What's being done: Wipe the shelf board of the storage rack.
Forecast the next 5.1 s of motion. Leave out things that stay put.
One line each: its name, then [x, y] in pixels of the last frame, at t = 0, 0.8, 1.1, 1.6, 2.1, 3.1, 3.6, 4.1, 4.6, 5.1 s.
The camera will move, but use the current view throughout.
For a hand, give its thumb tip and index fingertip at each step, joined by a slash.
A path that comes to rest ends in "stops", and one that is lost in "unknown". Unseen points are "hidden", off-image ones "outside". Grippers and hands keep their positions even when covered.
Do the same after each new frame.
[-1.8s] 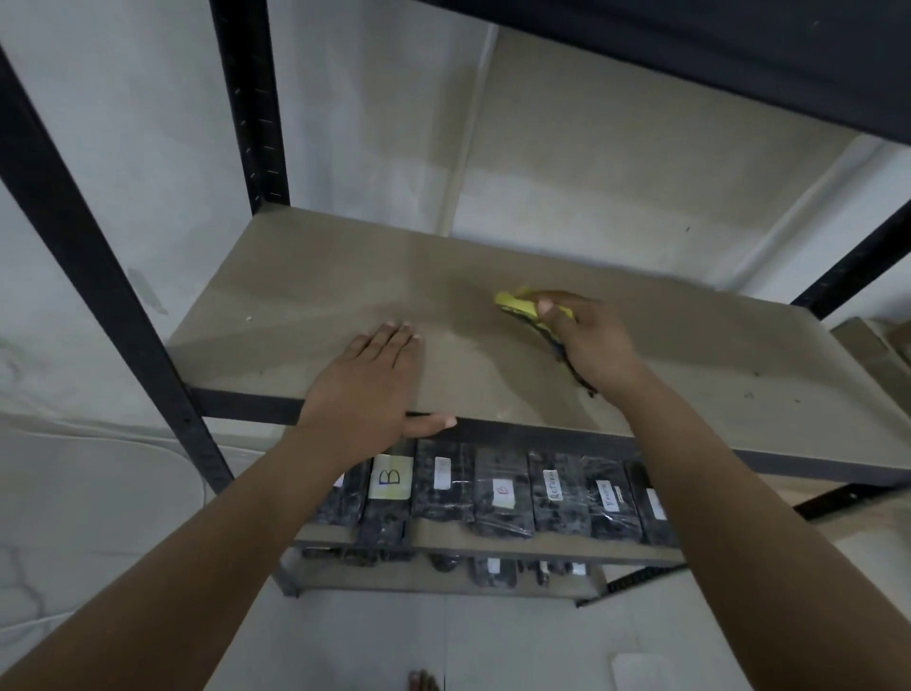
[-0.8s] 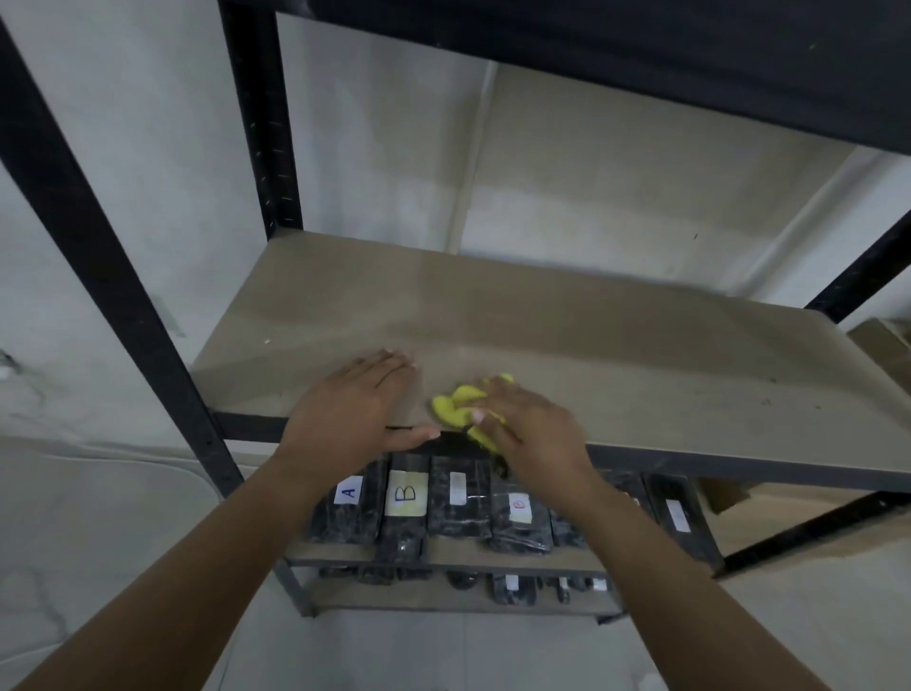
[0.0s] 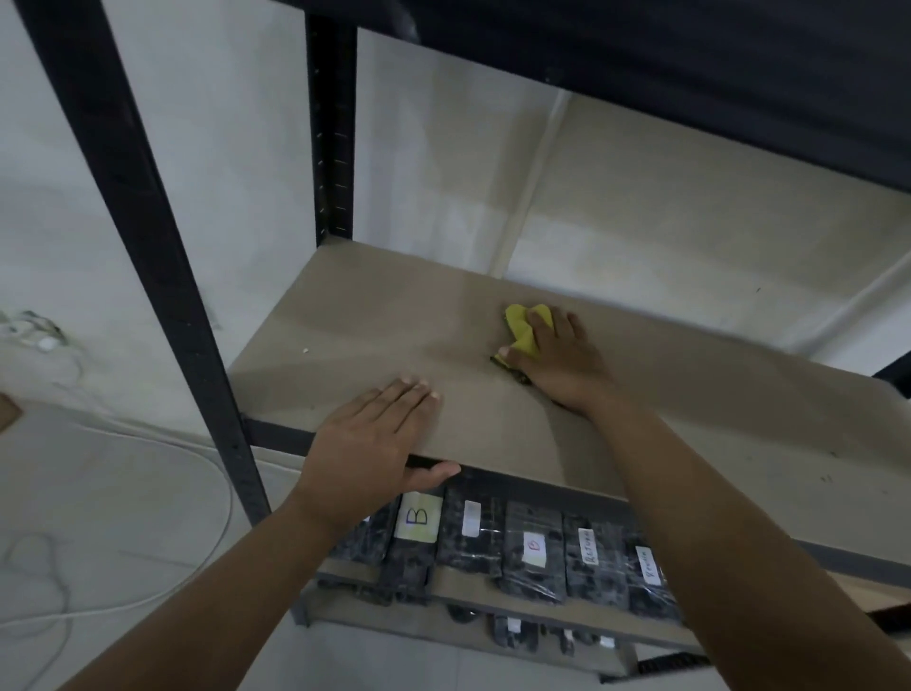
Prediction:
yellow rag with dark trim: [525, 333] [506, 310] [453, 288] [523, 306] [445, 398] [449, 284] [481, 365] [451, 423] [584, 412] [454, 479]
left hand: [458, 456]/[423, 393] [407, 440]/[375, 380] [384, 437]/[356, 377] [383, 435]/[357, 378] [382, 433]/[356, 377] [386, 438]/[359, 379] [381, 435]/[355, 380] [378, 434]/[354, 382] [362, 441]/[341, 396] [362, 444]/[343, 397]
right hand: [504, 350]/[528, 312] [500, 306]/[478, 297] [444, 294]/[440, 272] [514, 298]/[504, 286] [441, 401]/[423, 384] [445, 293]/[443, 269] [465, 354]/[452, 348] [440, 422]/[427, 409] [575, 417]/[580, 392] [441, 459]/[434, 463]

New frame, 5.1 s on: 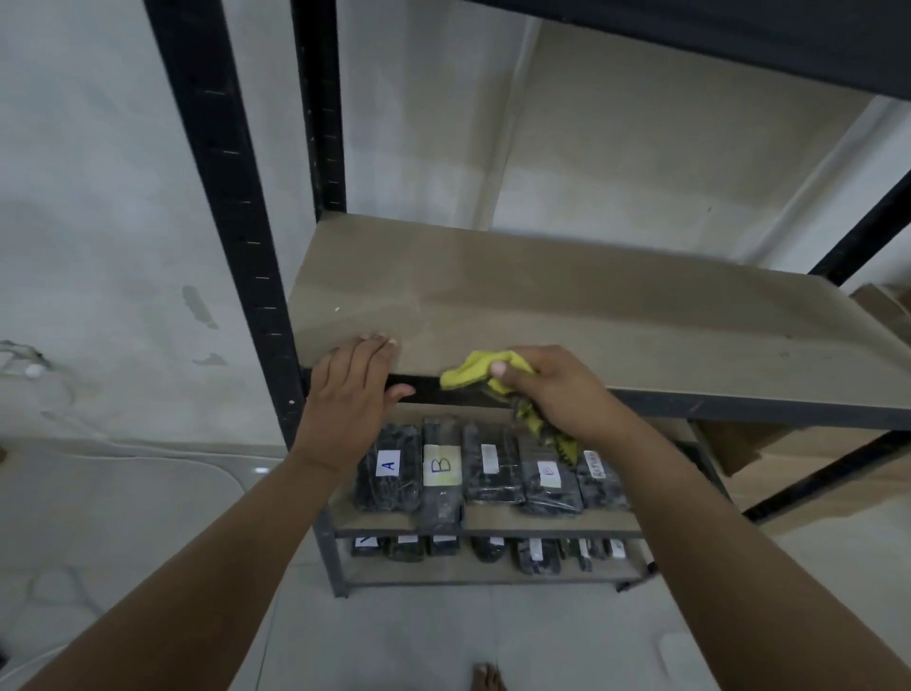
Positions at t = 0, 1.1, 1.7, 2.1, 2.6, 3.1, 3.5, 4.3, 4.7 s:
yellow rag with dark trim: [500, 380] [510, 327] [416, 234] [445, 242] [401, 292] [352, 280] [360, 219] [333, 277] [357, 223]
left hand: [410, 374]/[382, 341] [404, 377]/[378, 345] [400, 374]/[377, 345] [401, 374]/[376, 346] [401, 374]/[376, 345] [402, 375]/[377, 347] [399, 375]/[374, 346] [398, 379]/[379, 351] [376, 390]/[376, 351]
right hand: [488, 364]/[478, 374] [494, 351]/[502, 308] [408, 247]/[417, 221] [441, 257]/[436, 230] [417, 301]/[387, 289] [359, 289]/[337, 273] [353, 233]/[353, 218] [335, 289]/[317, 264] [357, 231]/[348, 211]

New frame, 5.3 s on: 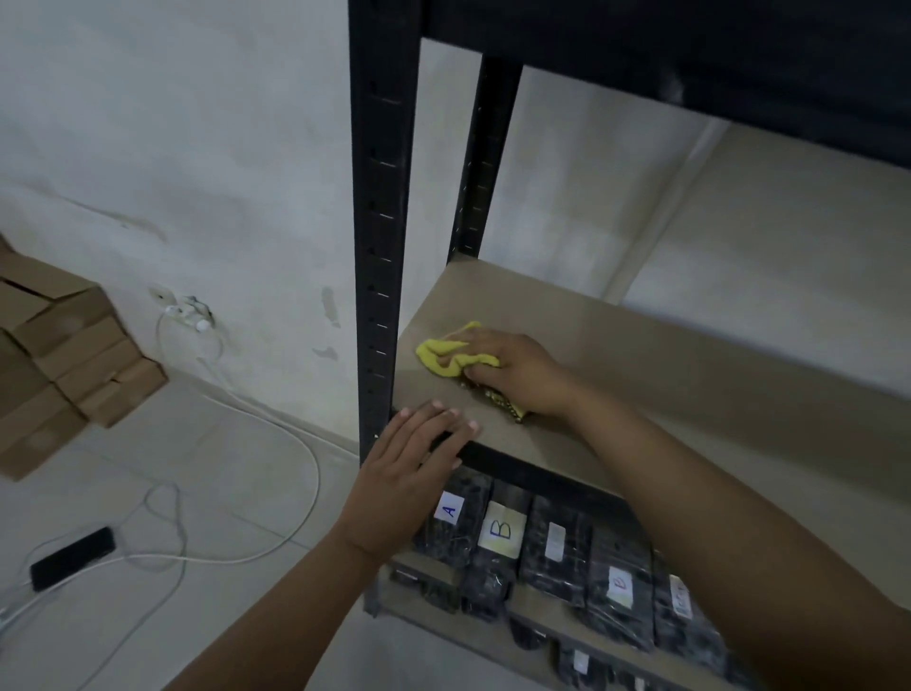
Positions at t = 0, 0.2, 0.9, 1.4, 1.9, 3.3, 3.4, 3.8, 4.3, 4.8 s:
yellow rag with dark trim: [457, 358] [457, 319] [476, 315] [440, 403] [426, 395] [474, 265] [464, 268] [450, 385] [689, 334] [611, 303]
left hand: [453, 452]/[465, 416] [407, 390]/[376, 323] [407, 348]/[366, 258] [404, 360]/[362, 265] [404, 360]/[364, 261] [407, 365]/[372, 274] [407, 359]/[371, 269] [410, 357]/[368, 264] [511, 376]/[523, 337] [508, 357]/[513, 320]
right hand: [464, 371]/[446, 353] [462, 327]/[457, 327] [477, 323]/[473, 317] [452, 428]/[428, 407] [419, 413]/[395, 390] [463, 272]/[463, 257] [448, 280]/[453, 260] [446, 408]/[434, 383] [679, 321]/[666, 324] [585, 307]/[594, 295]

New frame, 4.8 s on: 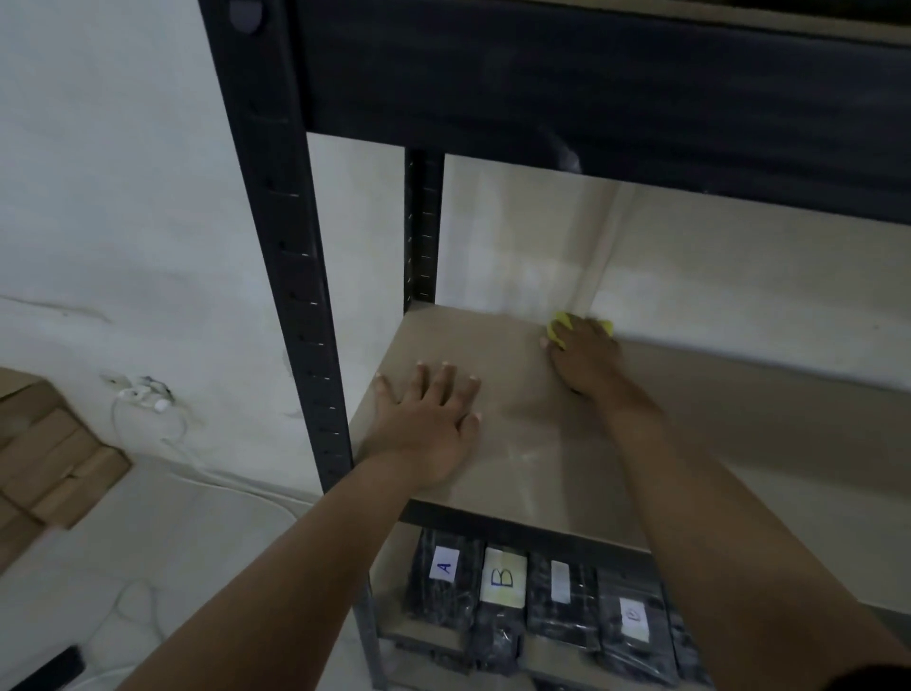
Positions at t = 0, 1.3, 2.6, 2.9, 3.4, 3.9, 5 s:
yellow rag with dark trim: [572, 332] [497, 533] [574, 392] [529, 324] [545, 390] [461, 310] [392, 401]
left hand: [474, 410]/[475, 368] [466, 406]/[468, 374] [612, 423]/[604, 386] [552, 341]/[547, 324] [592, 415]/[581, 385] [479, 321]/[480, 305] [427, 415]/[413, 390]
right hand: [547, 340]/[554, 325] [484, 558]/[472, 523] [688, 476]/[691, 430] [665, 470]/[673, 420] [657, 470]/[668, 422] stops

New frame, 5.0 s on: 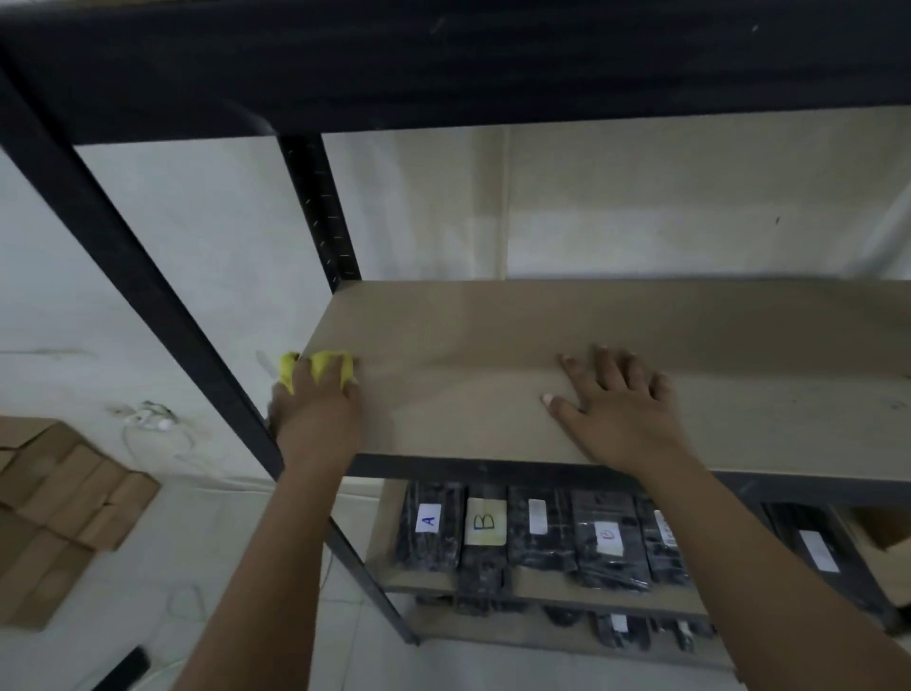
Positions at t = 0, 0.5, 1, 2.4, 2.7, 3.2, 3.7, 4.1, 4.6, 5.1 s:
yellow rag with dark trim: [313, 373] [524, 372] [539, 352] [645, 372] [682, 301] [811, 399] [881, 316] [823, 349] outside outside
left hand: [346, 380]/[336, 361] [564, 398]/[560, 364] [469, 344]/[466, 331] [489, 350]/[474, 323] [567, 353]/[554, 342] [722, 356]/[711, 326] [726, 358]/[715, 324] [747, 355]/[715, 324] [723, 360]/[711, 325] [720, 358]/[710, 326]
right hand: [550, 393]/[564, 350] [613, 363]/[608, 345] [507, 359]/[543, 330] [626, 393]/[617, 351] [663, 317]/[670, 291] [809, 429]/[784, 402] [871, 341]/[879, 338] [816, 371]/[804, 354] outside outside

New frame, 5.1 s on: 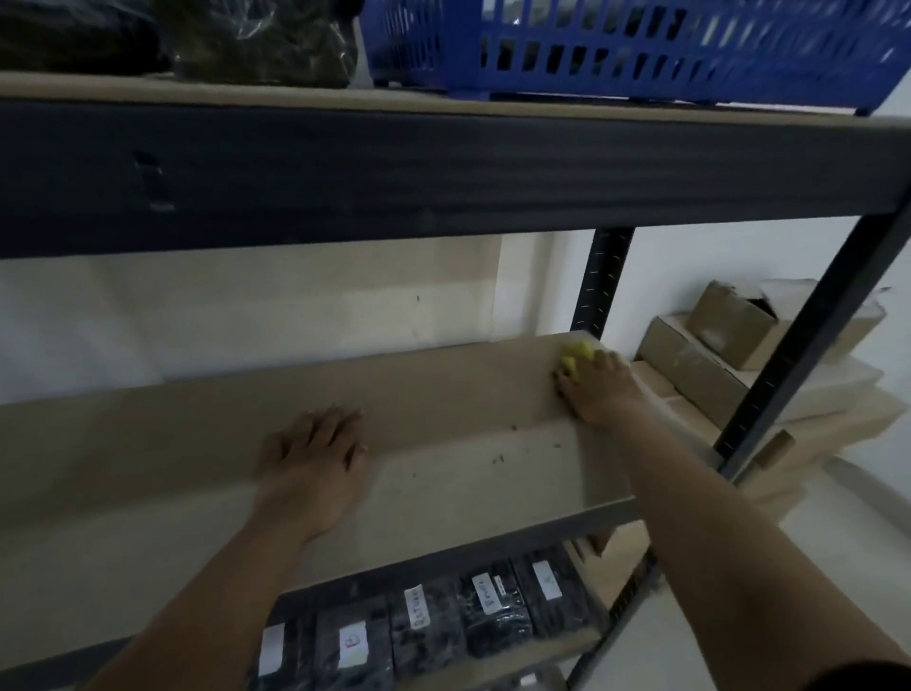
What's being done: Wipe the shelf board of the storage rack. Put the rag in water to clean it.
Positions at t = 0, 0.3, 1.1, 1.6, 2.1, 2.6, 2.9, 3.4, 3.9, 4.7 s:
yellow rag with dark trim: [578, 359] [675, 413] [241, 553] outside outside outside outside outside outside outside
left hand: [358, 443]/[360, 408] [355, 447]/[356, 417] [144, 642]/[150, 544] outside/[132, 602] outside outside outside outside outside outside
right hand: [562, 374]/[576, 359] [639, 427]/[670, 423] [156, 625]/[250, 540] outside outside outside outside outside outside outside

